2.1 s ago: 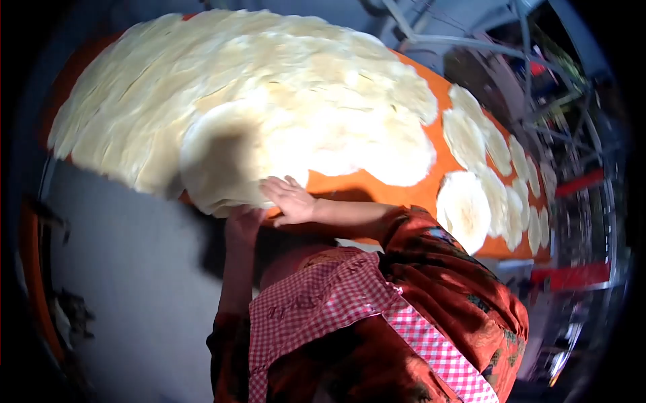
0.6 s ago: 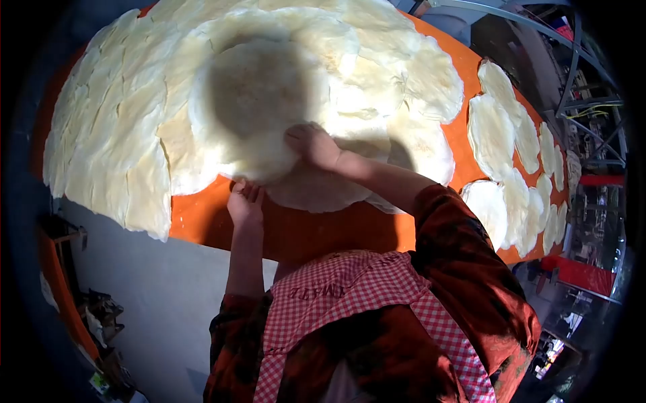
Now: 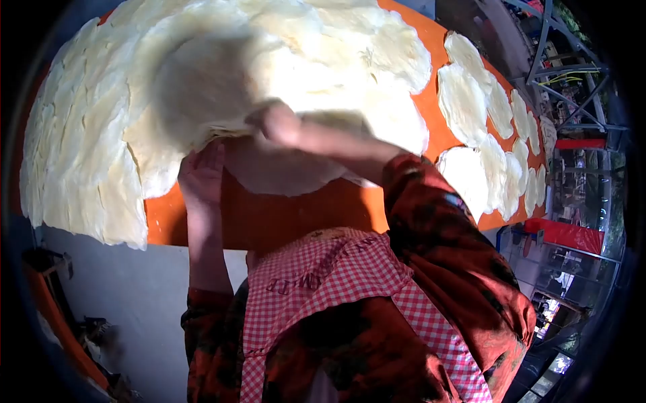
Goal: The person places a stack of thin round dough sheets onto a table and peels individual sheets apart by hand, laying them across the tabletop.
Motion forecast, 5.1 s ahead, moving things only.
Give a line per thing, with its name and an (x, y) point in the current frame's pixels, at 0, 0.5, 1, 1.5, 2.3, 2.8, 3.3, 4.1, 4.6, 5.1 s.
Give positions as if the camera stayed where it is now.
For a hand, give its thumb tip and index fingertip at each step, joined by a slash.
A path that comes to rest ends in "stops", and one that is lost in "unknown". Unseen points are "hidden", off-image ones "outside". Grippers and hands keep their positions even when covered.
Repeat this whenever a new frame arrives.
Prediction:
thick stack of round dough sheets: (224, 89) (288, 121) (283, 117) (366, 126) (416, 147) (130, 113) (141, 136) stops
bunch of round dough sheets: hidden hidden hidden hidden hidden (293, 77) (318, 59) (327, 36) outside outside
left hand: (199, 156)/(204, 145) (283, 195)/(280, 188) (270, 179)/(274, 177) (361, 188)/(358, 186) (338, 191)/(359, 183) (78, 173)/(87, 160) (220, 149)/(217, 141) (254, 117)/(251, 114) (250, 120)/(247, 118) unknown
right hand: (262, 126)/(247, 119) (348, 162)/(339, 148) (366, 127)/(358, 132) (427, 140)/(434, 130) (491, 185)/(484, 144) (179, 127)/(170, 119) (366, 73)/(366, 76) (358, 71)/(376, 70) (372, 10)/(369, 6) unknown

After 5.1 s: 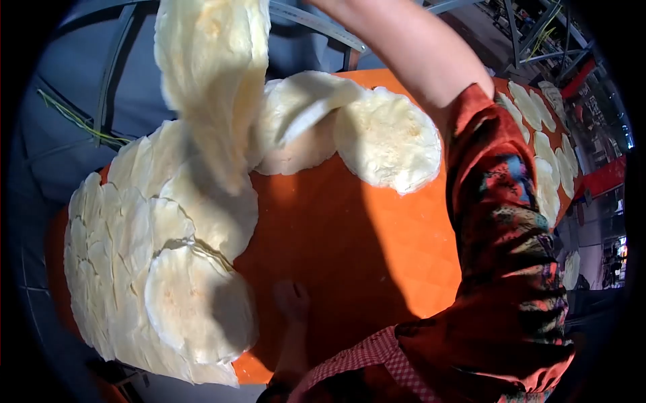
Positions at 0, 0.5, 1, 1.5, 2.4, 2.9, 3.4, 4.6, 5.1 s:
thick stack of round dough sheets: (200, 302) (200, 302) (200, 302) (200, 302) (200, 302) (200, 302) (200, 302) (205, 316) (210, 308)
bunch of round dough sheets: (270, 137) (234, 120) (293, 97) (328, 109) (390, 137) (172, 293) (175, 361) hidden hidden
thin round dough sheet: hidden hidden hidden (273, 137) (273, 137) (273, 137) (273, 137) (193, 210) (161, 227)

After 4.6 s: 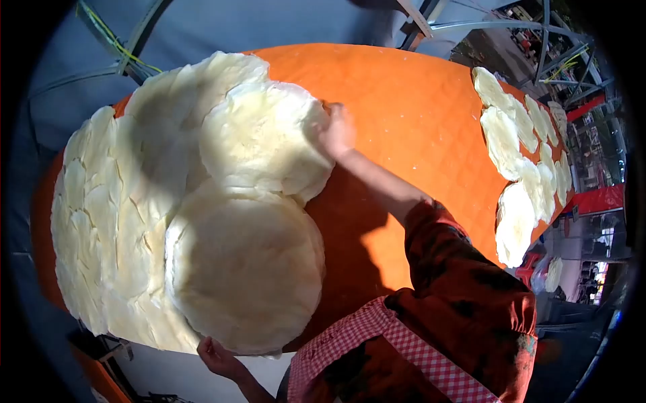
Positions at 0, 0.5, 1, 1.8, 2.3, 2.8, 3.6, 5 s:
thick stack of round dough sheets: (245, 270) (248, 261) (261, 286) (244, 249) stops
thin round dough sheet: (268, 139) (272, 136) (176, 297) hidden hidden hidden hidden hidden
stack of round white dough sheets: (515, 224) (515, 224) (515, 224) (515, 224) (518, 236) (528, 231) (502, 247) (449, 282)
left hand: (213, 341)/(209, 339) (227, 341)/(211, 337) (211, 353)/(202, 345) (370, 320)/(362, 306) (504, 287)/(502, 283) (509, 258)/(512, 259) (501, 267)/(501, 260) (451, 325)/(438, 308)
right hand: (313, 128)/(320, 114) (272, 93)/(272, 82) (134, 168)/(145, 162) (413, 298)/(411, 298) (523, 267)/(519, 269) (543, 250)/(540, 244) (524, 297)/(536, 273) (465, 319)/(455, 313)

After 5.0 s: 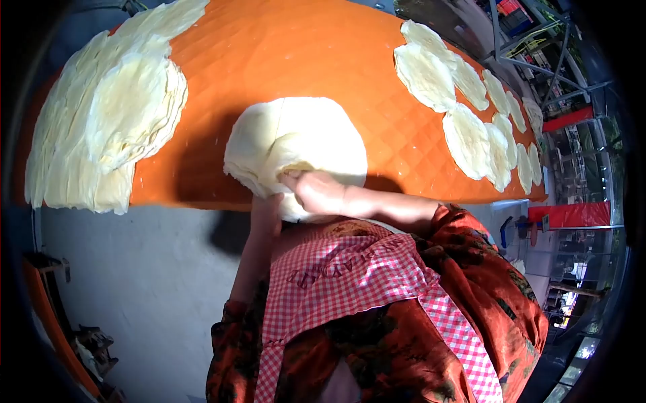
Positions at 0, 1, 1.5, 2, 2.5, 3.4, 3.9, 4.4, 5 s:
stack of round white dough sheets: (296, 151) (266, 168) (245, 155) (241, 161) (247, 169) (275, 100) (229, 119) (212, 128) (222, 131)
round dough sheet: hidden (373, 84) (385, 131) stops
round dough sheet: hidden hidden hidden (245, 160) (260, 127) (365, 38) stops
left hand: (281, 195)/(270, 171) (208, 219)/(220, 208) (210, 194)/(225, 183) (222, 191)/(220, 177) (204, 205)/(210, 197) (217, 100)/(208, 90) (213, 180)/(209, 165) (184, 151)/(198, 144) (192, 152)/(194, 141)
right hand: (303, 191)/(285, 175) (441, 79)/(446, 65) (253, 209)/(245, 179) (243, 188)/(241, 181) (253, 91)/(248, 89) (341, 54)/(341, 46) (201, 157)/(206, 131) (196, 151)/(199, 146) (217, 125)/(220, 120)

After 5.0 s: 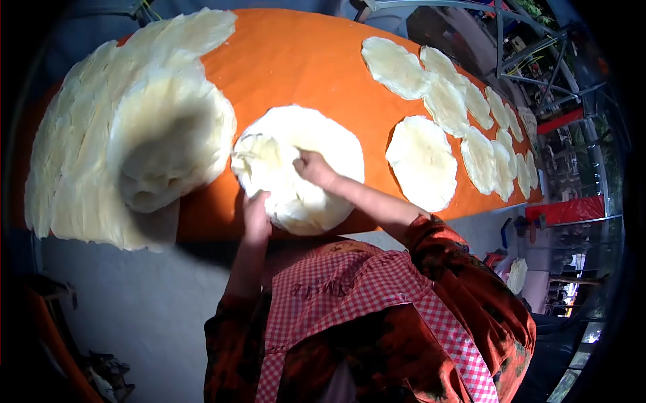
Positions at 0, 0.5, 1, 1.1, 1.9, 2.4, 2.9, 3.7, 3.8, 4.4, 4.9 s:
stack of round white dough sheets: (301, 169) (279, 184) (288, 175) (288, 177) (297, 169) (269, 183) (246, 213) (243, 200) (260, 153) (334, 158) (334, 158)
round dough sheet: (288, 161) (339, 119) (349, 21) (333, 32) stops
round dough sheet: hidden hidden hidden hidden (286, 168) (293, 144) (354, 128) (348, 89) stops
left hand: (269, 190)/(264, 177) (246, 205)/(240, 197) (241, 208)/(256, 194) (243, 205)/(257, 190) (279, 198)/(272, 178) (250, 205)/(244, 195) (211, 239)/(206, 231) (270, 180)/(267, 162) (329, 154)/(329, 141) (206, 251)/(208, 253) (108, 200)/(112, 194)
right hand: (292, 162)/(291, 156) (371, 65)/(373, 68) (393, 12)/(394, 13) (379, 36)/(376, 39) (270, 172)/(269, 167) (308, 115)/(301, 109) (379, 80)/(380, 77) (314, 237)/(311, 181) (341, 204)/(341, 165) (368, 193)/(364, 189) (138, 174)/(131, 163)

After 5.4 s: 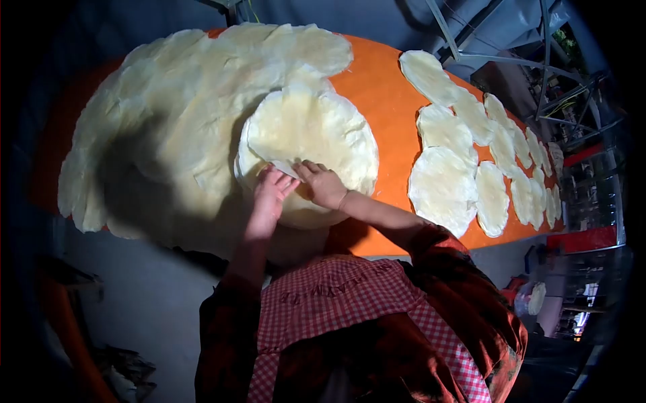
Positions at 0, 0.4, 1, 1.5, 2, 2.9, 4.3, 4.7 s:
thin round dough sheet: (306, 146) (309, 104) hidden hidden hidden hidden hidden hidden
thin round dough sheet: hidden hidden (298, 154) (297, 150) (315, 113) hidden hidden hidden
thin round dough sheet: hidden hidden hidden hidden (295, 173) (360, 76) hidden hidden
left hand: (274, 169)/(275, 164) (247, 186)/(242, 175) (256, 176)/(254, 175) (251, 161)/(261, 159) (257, 170)/(260, 166) (256, 195)/(256, 192) (255, 194)/(266, 193) (250, 193)/(264, 190)
right hand: (305, 179)/(301, 167) (329, 142)/(312, 132) (278, 192)/(276, 177) (273, 178)/(277, 164) (338, 89)/(334, 83) (387, 46)/(383, 44) (270, 226)/(282, 205) (276, 212)/(280, 194)

